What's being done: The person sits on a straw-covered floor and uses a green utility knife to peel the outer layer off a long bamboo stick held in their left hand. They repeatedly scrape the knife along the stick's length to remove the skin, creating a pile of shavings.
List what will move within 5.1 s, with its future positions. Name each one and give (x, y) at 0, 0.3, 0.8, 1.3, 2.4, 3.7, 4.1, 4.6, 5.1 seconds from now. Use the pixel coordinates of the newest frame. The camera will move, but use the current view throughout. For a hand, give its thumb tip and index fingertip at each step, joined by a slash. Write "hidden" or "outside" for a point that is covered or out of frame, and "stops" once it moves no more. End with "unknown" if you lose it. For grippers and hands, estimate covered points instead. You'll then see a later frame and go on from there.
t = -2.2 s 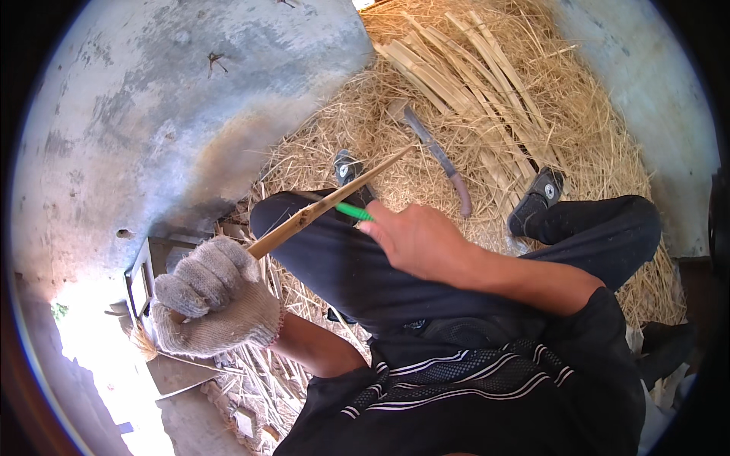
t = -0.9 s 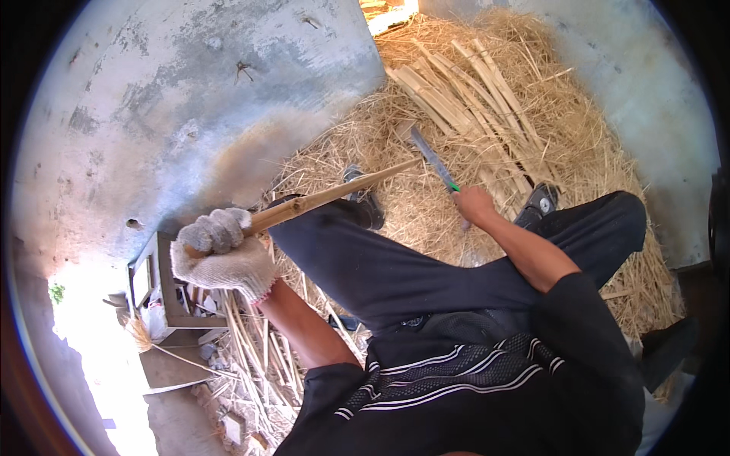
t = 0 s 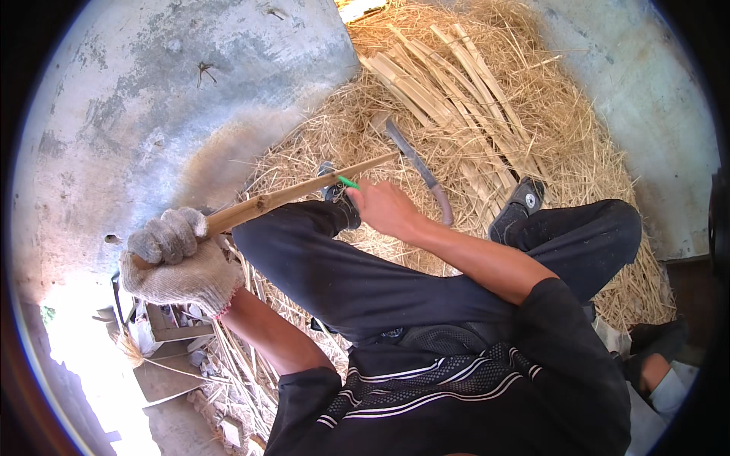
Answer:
long bamboo stick: (274, 199) (280, 200) (275, 187) (258, 142) (275, 135) (239, 142) (240, 152) (248, 153) (251, 150)
green utility knife: (349, 182) (391, 181) (351, 190) (372, 153) (390, 166) (381, 158) (371, 164) (427, 174) (330, 155)
left hand: (133, 248)/(159, 268) (130, 251)/(160, 271) (126, 236)/(154, 255) (119, 143)/(138, 168) (113, 140)/(139, 153) (121, 145)/(136, 164) (118, 160)/(136, 178) (111, 170)/(134, 191) (102, 177)/(139, 188)
right hand: (351, 194)/(366, 196) (390, 188)/(401, 198) (363, 189)/(370, 192) (371, 158)/(383, 167) (387, 168)/(395, 174) (379, 164)/(387, 170) (379, 167)/(386, 173) (422, 178)/(429, 181) (336, 166)/(345, 163)

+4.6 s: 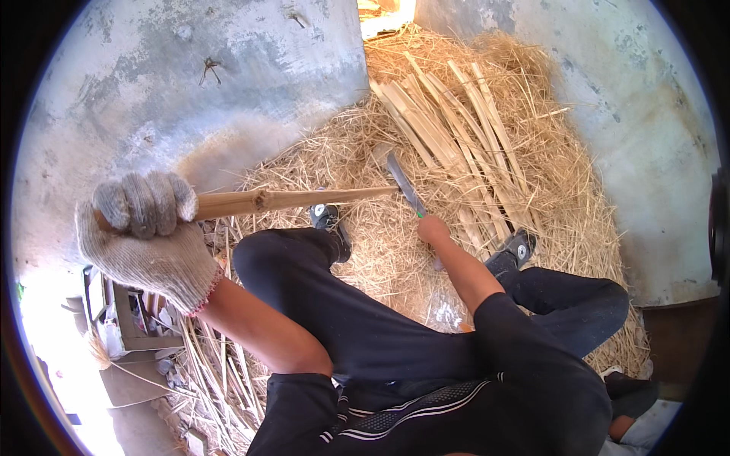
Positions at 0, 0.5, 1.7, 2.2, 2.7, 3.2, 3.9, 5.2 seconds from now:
long bamboo stick: (265, 201) (277, 209) (326, 265) (348, 271) (342, 269) (321, 267) (335, 266) (320, 262)
green utility knife: (421, 213) (343, 199) (370, 244) (384, 240) (352, 264) (349, 251) (360, 246) (372, 238)
left hand: (89, 197)/(118, 232) (77, 217)/(127, 245) (129, 331)/(193, 356) (157, 354)/(219, 376) (157, 360)/(212, 377) (142, 335)/(189, 355) (146, 326)/(197, 352) (137, 315)/(179, 341)
right hand: (416, 218)/(422, 220) (349, 214)/(357, 209) (371, 261)/(380, 252) (376, 256)/(386, 250) (363, 273)/(373, 263) (354, 271)/(368, 262) (371, 258)/(377, 248) (360, 255)/(372, 243)

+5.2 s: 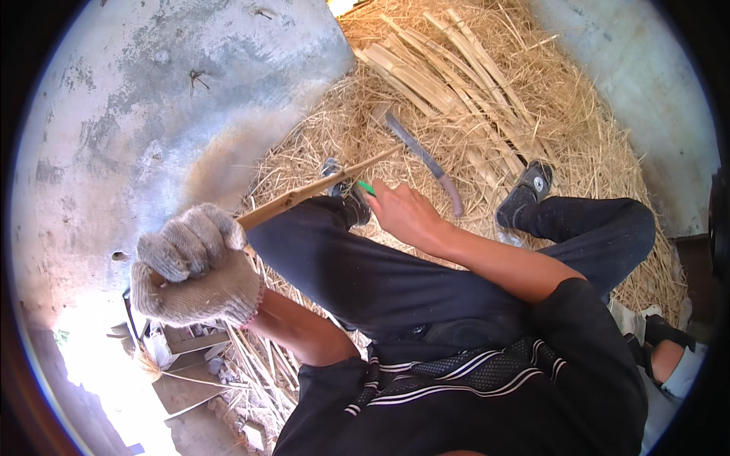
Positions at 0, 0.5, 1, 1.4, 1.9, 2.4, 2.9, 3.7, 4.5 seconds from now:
green utility knife: (367, 188) (334, 207) (421, 182) (330, 202) (337, 196) (355, 189) (353, 188) (387, 191) (362, 184)
left hand: (144, 265)/(181, 287) (141, 269)/(181, 285) (133, 258)/(174, 272) (137, 249)/(169, 264) (116, 267)/(181, 257) (130, 258)/(184, 264) (145, 262)/(183, 285) (142, 257)/(176, 282) (144, 263)/(184, 284)
right hand: (359, 206)/(370, 194) (347, 209)/(360, 199) (417, 184)/(425, 182) (331, 224)/(344, 214) (336, 211)/(352, 205) (356, 202)/(369, 197) (355, 201)/(367, 195) (391, 204)/(401, 198) (363, 198)/(372, 190)

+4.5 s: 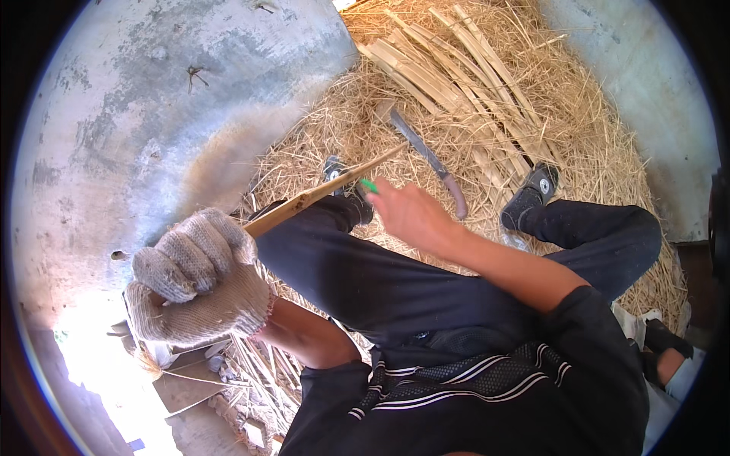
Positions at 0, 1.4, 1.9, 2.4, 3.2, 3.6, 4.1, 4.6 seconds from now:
long bamboo stick: (298, 204) (293, 200) (292, 205) (288, 206) (293, 202) (302, 202) (302, 202) (318, 186)
green utility knife: (370, 186) (331, 207) (356, 194) (349, 208) (362, 190) (388, 179) (351, 191) (427, 180)
left hand: (141, 280)/(184, 301) (134, 267)/(173, 289) (140, 275)/(177, 295) (141, 271)/(179, 292) (133, 265)/(179, 285) (138, 269)/(181, 289) (142, 269)/(184, 292) (136, 264)/(182, 283)
right hand: (370, 200)/(379, 191) (345, 219)/(360, 209) (357, 212)/(369, 203) (364, 216)/(378, 209) (359, 201)/(372, 192) (388, 190)/(402, 189) (362, 202)/(377, 201) (417, 196)/(425, 192)

